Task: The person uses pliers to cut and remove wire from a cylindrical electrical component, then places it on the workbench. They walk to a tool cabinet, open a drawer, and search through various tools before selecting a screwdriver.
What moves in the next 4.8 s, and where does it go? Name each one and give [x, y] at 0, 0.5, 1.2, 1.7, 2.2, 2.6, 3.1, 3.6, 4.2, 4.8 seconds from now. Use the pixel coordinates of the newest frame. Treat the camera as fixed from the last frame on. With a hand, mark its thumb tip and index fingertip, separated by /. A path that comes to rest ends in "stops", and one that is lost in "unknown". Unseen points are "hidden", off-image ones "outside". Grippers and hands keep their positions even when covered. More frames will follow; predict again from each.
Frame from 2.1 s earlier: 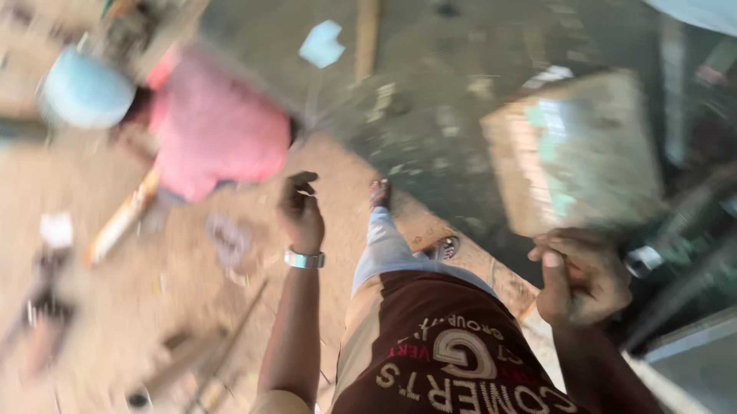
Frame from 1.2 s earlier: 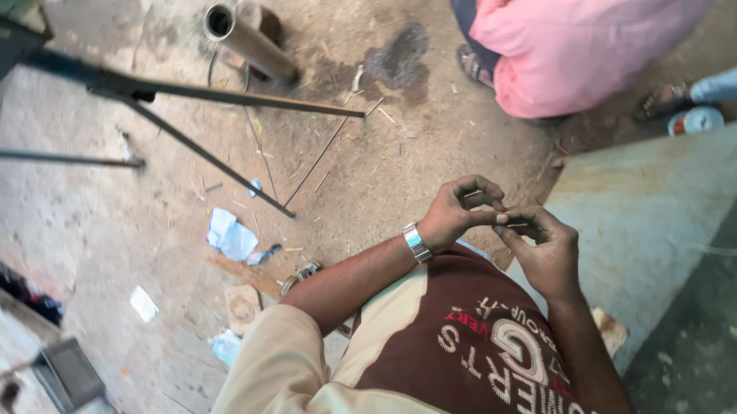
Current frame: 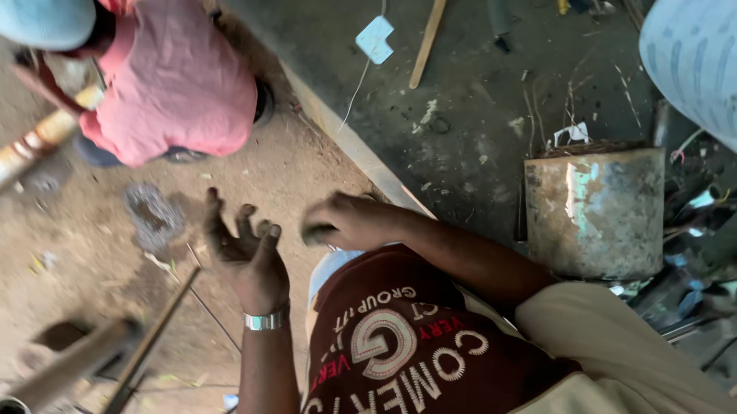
left hand: [275, 229]/[217, 197] [282, 239]/[258, 213] [308, 346]/[289, 354] [205, 376]/[192, 388] [117, 331]/[112, 348] [86, 323]/[92, 336] outside [20, 364]/[29, 369] outside [61, 247]/[58, 231]
right hand: [310, 246]/[308, 237] [413, 88]/[411, 78] [233, 211]/[228, 208] [196, 210]/[195, 209] [74, 178]/[76, 180] outside outside outside outside [235, 311]/[240, 305]

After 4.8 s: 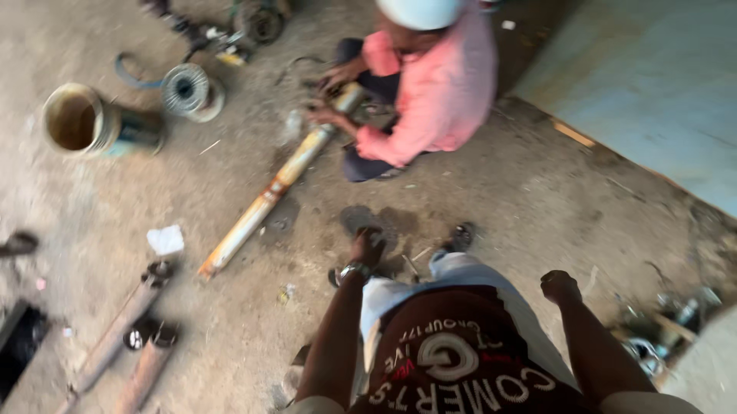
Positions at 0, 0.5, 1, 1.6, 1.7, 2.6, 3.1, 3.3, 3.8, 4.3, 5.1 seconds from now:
left hand: [386, 240]/[379, 227] [636, 239]/[653, 218] outside outside outside outside outside outside outside outside outside
right hand: [539, 280]/[536, 275] [590, 212]/[591, 208] [676, 176]/[672, 169] outside outside outside outside outside outside outside outside

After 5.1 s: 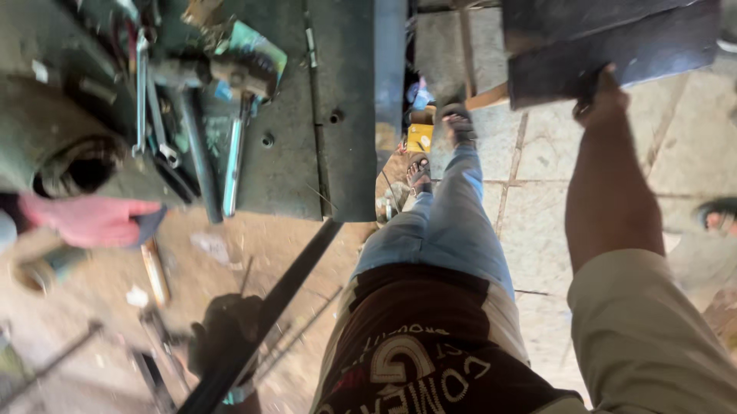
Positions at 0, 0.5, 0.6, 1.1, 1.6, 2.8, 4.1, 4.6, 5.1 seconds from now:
wooden stool with dark seat: [610, 46] [561, 236] [553, 262] [504, 305] [543, 321] hidden outside hidden hidden
left hand: [178, 333]/[224, 305] [170, 269]/[210, 260] [159, 263]/[200, 256] [165, 244]/[198, 242] [220, 261]/[240, 257] outside outside outside outside
right hand: [612, 39]/[593, 57] [571, 269]/[550, 273] [558, 294]/[539, 302] [504, 336]/[490, 333] [481, 255]/[484, 252] outside outside outside outside

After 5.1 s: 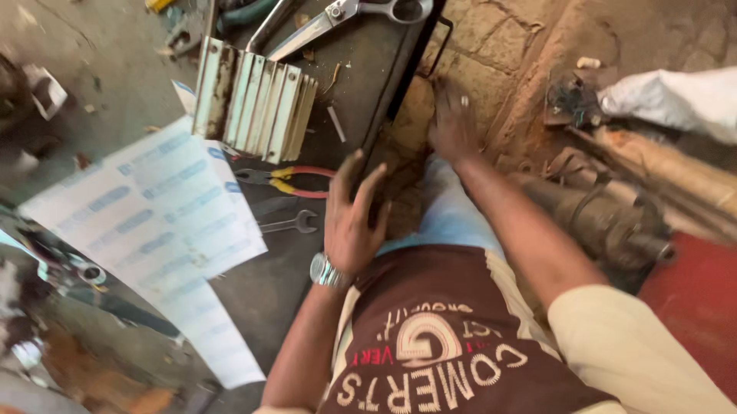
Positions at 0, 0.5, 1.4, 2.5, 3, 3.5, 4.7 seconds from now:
metal tool drawer: [424, 52] [444, 7] [498, 70] [537, 63] stops
left hand: [385, 200]/[381, 165] [418, 54]/outside [409, 47]/[366, 7] [387, 50]/[354, 29] unknown
right hand: [437, 111]/[436, 74] [432, 102]/[413, 87] [489, 120]/[479, 99] [457, 138]/[444, 134] [444, 135]/[425, 114] [509, 98]/[511, 73] [558, 99]/[558, 88]

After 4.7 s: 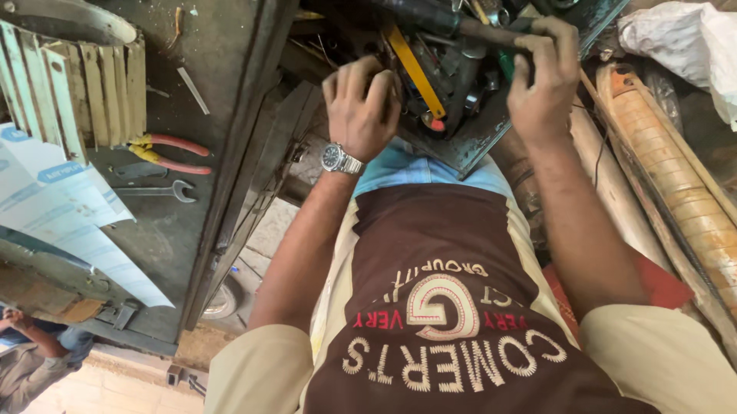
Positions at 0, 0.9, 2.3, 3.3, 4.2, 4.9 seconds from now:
yellow hacksaw blade: [415, 71] [428, 61] hidden hidden hidden hidden
long dark-handled tool: [461, 25] outside stops
left hand: [388, 91]/[386, 75] [397, 86]/[381, 48] [357, 126]/[342, 86] [354, 131]/[344, 82] [407, 102]/[406, 93] [431, 56]/[407, 63]
right hand: [518, 62]/[517, 51] [429, 69]/[436, 52] [408, 110]/[402, 101] [411, 97]/[390, 93] [469, 63]/[439, 59] [517, 43]/[505, 34]

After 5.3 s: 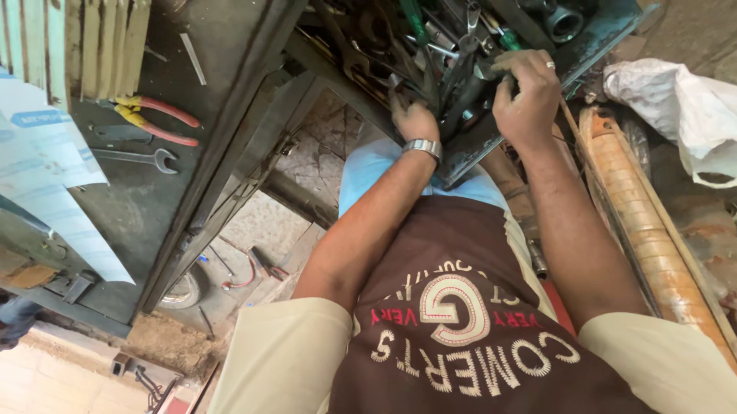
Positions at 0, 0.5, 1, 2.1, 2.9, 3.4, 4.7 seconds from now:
metal tool drawer: [461, 63] [461, 63] [461, 63] [461, 63] [461, 63] [461, 63] [453, 9]
left hand: [416, 94]/[387, 72] [420, 70]/[408, 45] [409, 68]/[396, 61] [406, 66]/[408, 72] outside unknown
right hand: [508, 77]/[499, 69] [501, 85]/[490, 76] [418, 115]/[409, 107] [418, 116]/[403, 103] [461, 57]/[455, 45] [492, 30]/[503, 2] [548, 58]/[528, 57]

